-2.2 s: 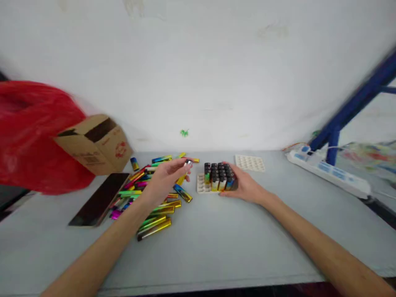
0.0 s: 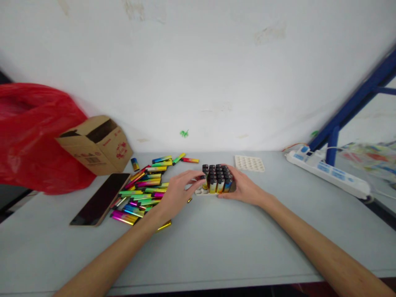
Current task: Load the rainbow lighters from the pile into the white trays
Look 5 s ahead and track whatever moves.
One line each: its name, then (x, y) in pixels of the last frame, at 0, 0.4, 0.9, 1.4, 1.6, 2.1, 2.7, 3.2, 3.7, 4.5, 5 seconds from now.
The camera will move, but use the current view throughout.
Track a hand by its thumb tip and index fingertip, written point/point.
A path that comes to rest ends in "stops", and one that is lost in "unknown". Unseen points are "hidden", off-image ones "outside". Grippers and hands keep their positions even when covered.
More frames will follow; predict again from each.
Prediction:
blue-yellow lighter: (189, 200) (189, 200) (189, 200) (189, 200) (189, 200) (184, 188) (183, 173) (183, 181) (184, 175) (195, 185) (202, 186)
left hand: (205, 181)/(206, 178) (207, 184)/(205, 180) (181, 169)/(182, 170) (173, 179)/(173, 177) (177, 195)/(182, 189) (182, 189)/(183, 185) (189, 171)/(186, 170) (192, 170)/(187, 187) (194, 172)/(185, 187) (200, 178)/(198, 184) (206, 188)/(208, 183)

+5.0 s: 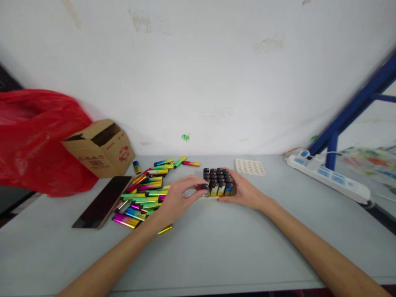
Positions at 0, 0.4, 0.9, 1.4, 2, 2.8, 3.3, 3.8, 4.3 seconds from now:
red-gold lighter: (192, 163) (192, 163) (192, 163) (192, 163) (192, 165) (191, 167) (191, 169) (192, 171) (191, 175)
left hand: (207, 192)/(210, 187) (207, 192)/(208, 183) (203, 191)/(207, 180) (180, 169)/(184, 165) (186, 170)/(190, 167) (186, 176)/(191, 170) (186, 175)/(190, 171) (187, 174)/(192, 171) (189, 166)/(191, 159)

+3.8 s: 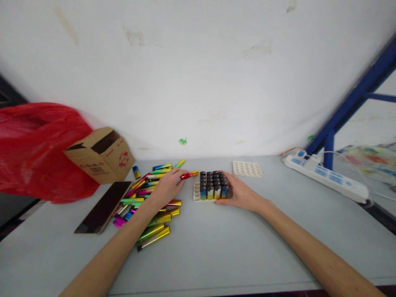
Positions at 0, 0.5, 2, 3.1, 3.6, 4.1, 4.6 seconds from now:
red-gold lighter: (189, 175) (187, 180) (180, 183) (194, 182) stops
green-yellow lighter: (179, 164) (179, 164) (179, 164) (179, 164) (179, 164) (180, 167) (185, 172)
blue-yellow lighter: (161, 167) (161, 167) (161, 167) (161, 167) (161, 167) (173, 162) (172, 163)
left hand: (185, 178)/(190, 175) (186, 171)/(188, 163) (183, 174)/(183, 185) (197, 184)/(200, 181) (176, 173)/(180, 163) (177, 175)/(184, 174) (177, 179)/(189, 174)

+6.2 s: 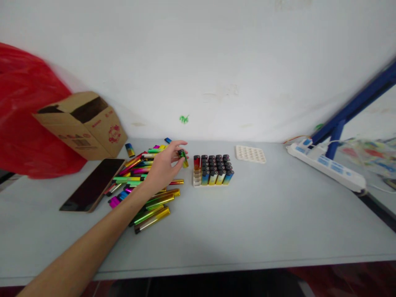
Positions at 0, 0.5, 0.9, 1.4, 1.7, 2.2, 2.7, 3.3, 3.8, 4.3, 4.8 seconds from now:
green-yellow lighter: (184, 158) (180, 150) (182, 158) (180, 160) (181, 163) (181, 162) (193, 166) (195, 168) stops
blue-yellow lighter: (170, 142) (170, 142) (170, 142) (170, 142) (170, 142) (170, 142) (170, 142) (170, 142) (170, 142) (172, 139) (175, 152)
left hand: (186, 160)/(187, 146) (186, 154)/(186, 147) (188, 152)/(192, 150) (182, 148)/(189, 162) (185, 152)/(188, 165) (184, 150)/(189, 161) (197, 167)/(199, 165) (196, 169)/(202, 161) (177, 147)/(178, 140) (180, 145)/(176, 136) (183, 153)/(175, 138)

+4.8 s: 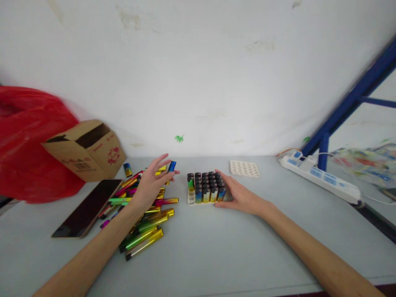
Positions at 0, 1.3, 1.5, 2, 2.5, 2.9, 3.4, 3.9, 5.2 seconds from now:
blue-yellow lighter: (170, 170) (166, 179) (169, 180) (188, 186) (191, 187) stops
blue-gold lighter: (127, 169) (127, 169) (127, 169) (127, 169) (127, 169) (127, 169) (129, 167) (133, 167) (175, 188)
left hand: (177, 171)/(171, 157) (171, 172)/(169, 183) (172, 169)/(177, 180) (191, 185)/(191, 183) (192, 189)/(196, 183) (156, 162)/(155, 159) (131, 170)/(133, 168) (136, 169)/(137, 164) (181, 180)/(179, 194)

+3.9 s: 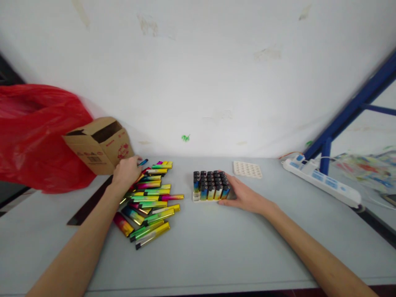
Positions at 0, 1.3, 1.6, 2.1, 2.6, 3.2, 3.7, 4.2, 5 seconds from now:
blue-gold lighter: (142, 163) (183, 184) (183, 184) (187, 181) (197, 190) stops
green-yellow lighter: hidden hidden hidden hidden hidden hidden hidden (160, 192) (168, 165)
left hand: (144, 165)/(145, 161) (188, 177)/(186, 190) (187, 178)/(185, 189) (195, 179)/(193, 182) (201, 190)/(202, 185) (201, 197)/(199, 191) (189, 184)/(188, 177) (164, 196)/(165, 191) (165, 164)/(161, 161)

